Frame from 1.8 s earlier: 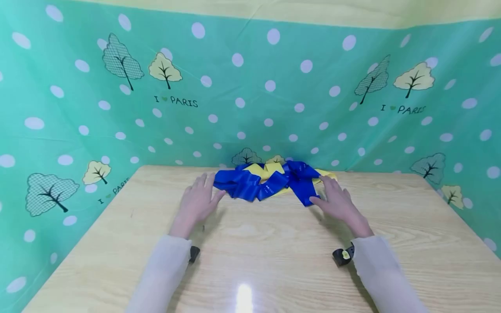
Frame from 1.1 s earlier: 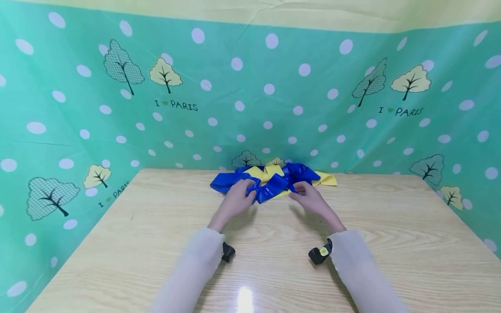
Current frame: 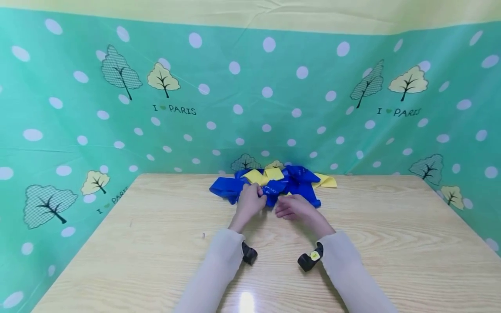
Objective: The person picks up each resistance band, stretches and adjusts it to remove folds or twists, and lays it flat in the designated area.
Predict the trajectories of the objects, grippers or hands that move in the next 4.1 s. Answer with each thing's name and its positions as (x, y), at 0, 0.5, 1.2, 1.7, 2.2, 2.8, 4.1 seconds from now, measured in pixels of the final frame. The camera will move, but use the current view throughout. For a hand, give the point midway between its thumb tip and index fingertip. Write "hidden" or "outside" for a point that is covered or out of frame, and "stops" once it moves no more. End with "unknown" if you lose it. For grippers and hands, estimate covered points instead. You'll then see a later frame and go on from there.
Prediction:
blue resistance band: (272, 190) (271, 196) (269, 201) (267, 198) (267, 199) (268, 201) (273, 193)
right hand: (275, 202) (276, 197) (273, 206) (274, 203) (271, 201) (272, 202) (278, 179)

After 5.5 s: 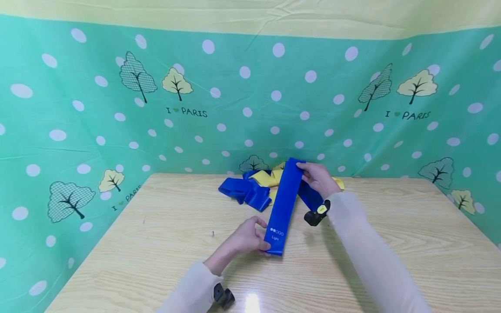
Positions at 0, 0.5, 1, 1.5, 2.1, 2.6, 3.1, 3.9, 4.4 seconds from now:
blue resistance band: (284, 204) (273, 211) (252, 219) (228, 232) (222, 241) (221, 237) (219, 242) (222, 246) (223, 255)
left hand: (266, 240) (256, 257) (233, 272) (208, 294) (201, 297) (200, 297) (196, 301) (200, 277) (225, 225)
right hand: (296, 164) (285, 163) (266, 168) (239, 177) (229, 193) (232, 186) (229, 193) (241, 192) (242, 195)

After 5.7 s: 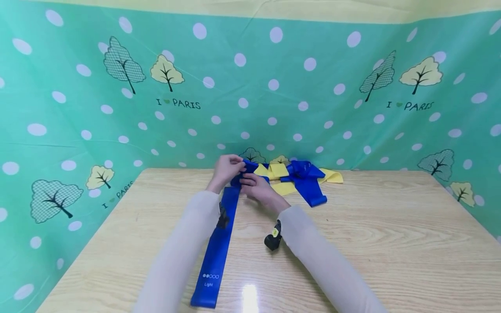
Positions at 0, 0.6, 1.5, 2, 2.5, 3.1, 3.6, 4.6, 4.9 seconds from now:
blue resistance band: (248, 167) (268, 164) (276, 165) (277, 166) (284, 165) (284, 173) (281, 184) (270, 194) (271, 198)
left hand: (241, 163) (261, 162) (272, 169) (271, 158) (277, 164) (278, 165) (279, 176) (265, 184) (262, 189)
right hand: (239, 182) (259, 169) (275, 164) (276, 155) (282, 144) (283, 150) (284, 179) (271, 191) (274, 190)

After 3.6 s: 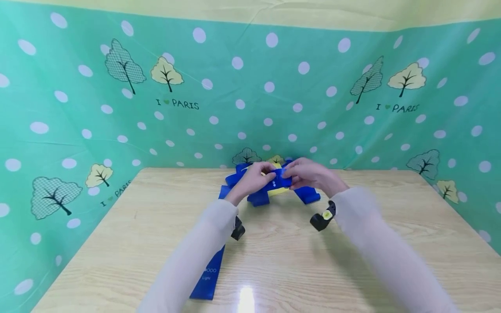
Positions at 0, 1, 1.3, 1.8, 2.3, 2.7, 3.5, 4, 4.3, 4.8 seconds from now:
blue resistance band: (276, 181) (265, 191) (266, 194) (271, 198) (275, 202) (279, 210) (274, 226) (256, 235) (247, 242) (248, 239)
left hand: (274, 174) (261, 182) (258, 187) (260, 206) (266, 223) (271, 241) (266, 272) (246, 277) (234, 290) (229, 288)
right hand: (279, 177) (266, 189) (269, 187) (276, 181) (281, 172) (284, 169) (280, 172) (263, 182) (250, 188) (253, 185)

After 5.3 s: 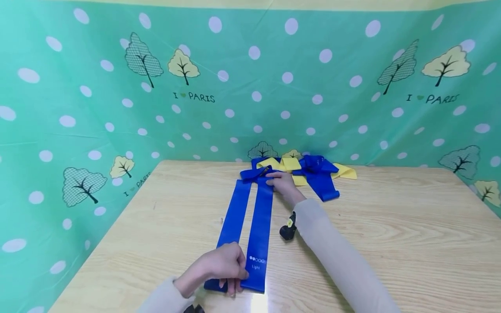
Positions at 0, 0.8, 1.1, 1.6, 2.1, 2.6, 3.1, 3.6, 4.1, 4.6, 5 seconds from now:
blue resistance band: (255, 173) (255, 173) (255, 173) (258, 172) (260, 172) (262, 170) (266, 170) (277, 160) (286, 161) (278, 170) (276, 178)
left hand: (242, 283) (238, 289) (241, 283) (245, 249) (243, 187) (241, 179) (253, 158) (271, 155) (279, 161) (267, 173) (265, 180)
right hand: (263, 179) (264, 179) (266, 176) (270, 172) (275, 172) (277, 173) (272, 173) (270, 167) (276, 164) (283, 166) (280, 177)

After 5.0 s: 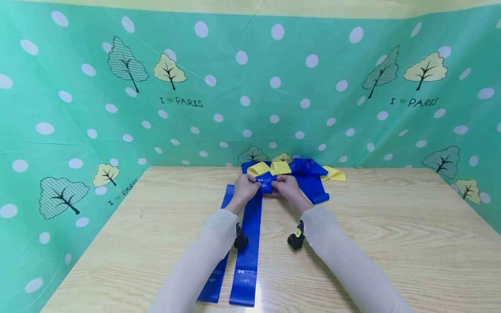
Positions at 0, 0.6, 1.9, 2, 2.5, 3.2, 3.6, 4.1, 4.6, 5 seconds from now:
blue resistance band: (265, 183) (264, 182) (264, 186) (264, 186) (272, 186) (281, 198) (286, 207) (287, 216) (286, 225) (285, 231)
left hand: (255, 184) (254, 181) (256, 180) (256, 181) (268, 196) (274, 220) (275, 241) (277, 263) (273, 278) (272, 285)
right hand: (271, 181) (268, 184) (266, 176) (266, 175) (272, 169) (284, 164) (291, 166) (293, 164) (290, 165) (287, 171)

